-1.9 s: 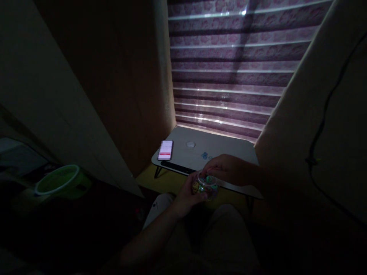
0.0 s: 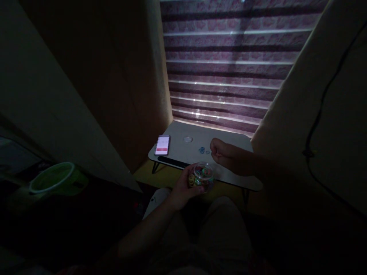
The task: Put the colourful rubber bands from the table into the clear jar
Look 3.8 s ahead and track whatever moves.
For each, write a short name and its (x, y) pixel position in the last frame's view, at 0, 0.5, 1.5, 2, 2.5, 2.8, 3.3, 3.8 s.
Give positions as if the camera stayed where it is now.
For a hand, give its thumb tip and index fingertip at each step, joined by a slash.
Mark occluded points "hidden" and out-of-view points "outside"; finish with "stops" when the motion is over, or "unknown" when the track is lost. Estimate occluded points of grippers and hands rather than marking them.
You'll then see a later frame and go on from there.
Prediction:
right hand: (216, 160)/(217, 156) (214, 156)/(216, 156) (208, 163)/(206, 167) (210, 164)/(204, 171) (212, 157)/(209, 162) (212, 160)/(207, 165) (212, 161)/(206, 163) (213, 154)/(215, 156)

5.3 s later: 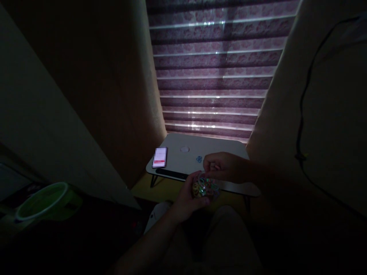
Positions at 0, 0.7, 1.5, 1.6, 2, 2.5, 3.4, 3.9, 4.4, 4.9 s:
right hand: (204, 178)/(209, 176) (210, 159)/(208, 162) (219, 145)/(223, 150) (218, 145)/(223, 150) (217, 146)/(222, 150) (210, 176)/(207, 178) (217, 162)/(221, 155) (212, 158)/(217, 153) (212, 166)/(213, 161) (207, 158)/(211, 160)

